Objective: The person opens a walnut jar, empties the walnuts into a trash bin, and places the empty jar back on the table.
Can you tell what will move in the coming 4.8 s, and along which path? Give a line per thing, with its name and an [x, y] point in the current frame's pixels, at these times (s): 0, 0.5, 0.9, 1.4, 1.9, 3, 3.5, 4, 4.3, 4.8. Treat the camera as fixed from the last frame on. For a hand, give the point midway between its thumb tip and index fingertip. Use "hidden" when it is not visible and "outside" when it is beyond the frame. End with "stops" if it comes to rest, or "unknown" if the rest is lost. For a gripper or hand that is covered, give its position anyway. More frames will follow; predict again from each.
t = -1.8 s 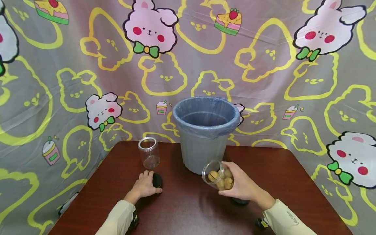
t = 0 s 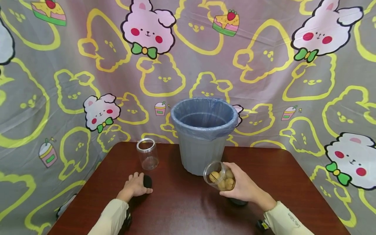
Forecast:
clear plastic jar: [220, 177] [218, 176] [217, 175] [218, 174] [218, 174] [218, 173] [222, 169] [227, 162] [230, 153] [238, 141]
bunch of walnuts: [223, 180] [221, 179] [220, 179] [221, 177] [220, 177] [221, 176] [225, 172] [229, 166] [233, 158] [240, 145]
left hand: [147, 184] [146, 184] [147, 183] [154, 163] [163, 133] [176, 110] stops
right hand: [221, 179] [219, 178] [219, 178] [219, 177] [218, 176] [220, 175] [223, 172] [228, 165] [232, 157] [239, 145]

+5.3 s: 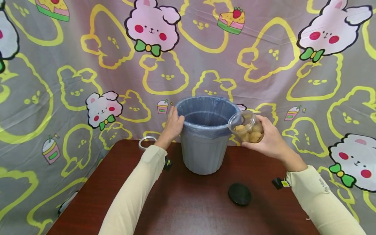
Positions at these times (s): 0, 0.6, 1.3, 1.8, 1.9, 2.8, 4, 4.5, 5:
clear plastic jar: [246, 127] [246, 115] [242, 109] [239, 107] [240, 107] [238, 108] stops
bunch of walnuts: [249, 132] [248, 119] [245, 113] [242, 111] [242, 111] [241, 112] [239, 112] [238, 113] [235, 114]
right hand: [248, 131] [248, 118] [246, 112] [244, 109] [244, 109] [243, 108] [240, 108] stops

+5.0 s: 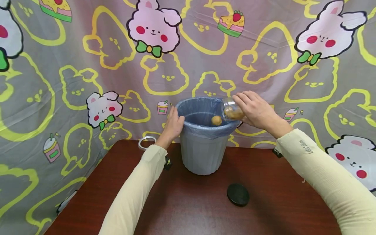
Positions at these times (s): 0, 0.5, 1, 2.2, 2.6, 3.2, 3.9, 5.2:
clear plastic jar: [236, 108] [235, 107] [230, 108] [230, 108] [229, 108] [227, 106] [220, 103] [234, 105]
right hand: [238, 108] [236, 109] [231, 103] [232, 103] [232, 103] [230, 103] [221, 99] [236, 102]

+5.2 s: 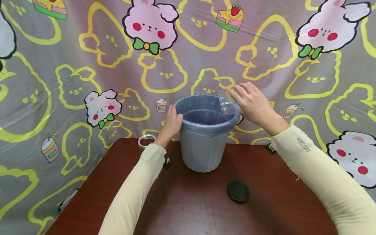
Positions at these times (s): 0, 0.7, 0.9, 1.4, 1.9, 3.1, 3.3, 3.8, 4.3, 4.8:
clear plastic jar: [233, 102] [224, 102] [224, 102] [230, 99] [236, 97] [252, 102] [254, 102] [260, 108] [264, 116] [262, 126]
right hand: [235, 99] [226, 102] [225, 101] [232, 98] [240, 96] [255, 104] [257, 104] [263, 109] [265, 118] [263, 128]

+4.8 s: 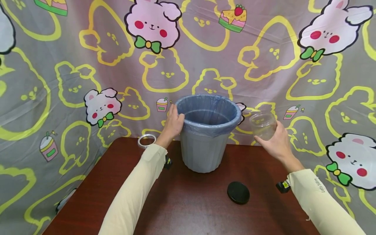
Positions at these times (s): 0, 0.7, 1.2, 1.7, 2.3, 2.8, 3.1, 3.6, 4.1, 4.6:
clear plastic jar: [263, 127] [261, 140] [259, 147] [257, 154] [257, 159] stops
right hand: [265, 129] [263, 140] [261, 147] [259, 154] [256, 160] stops

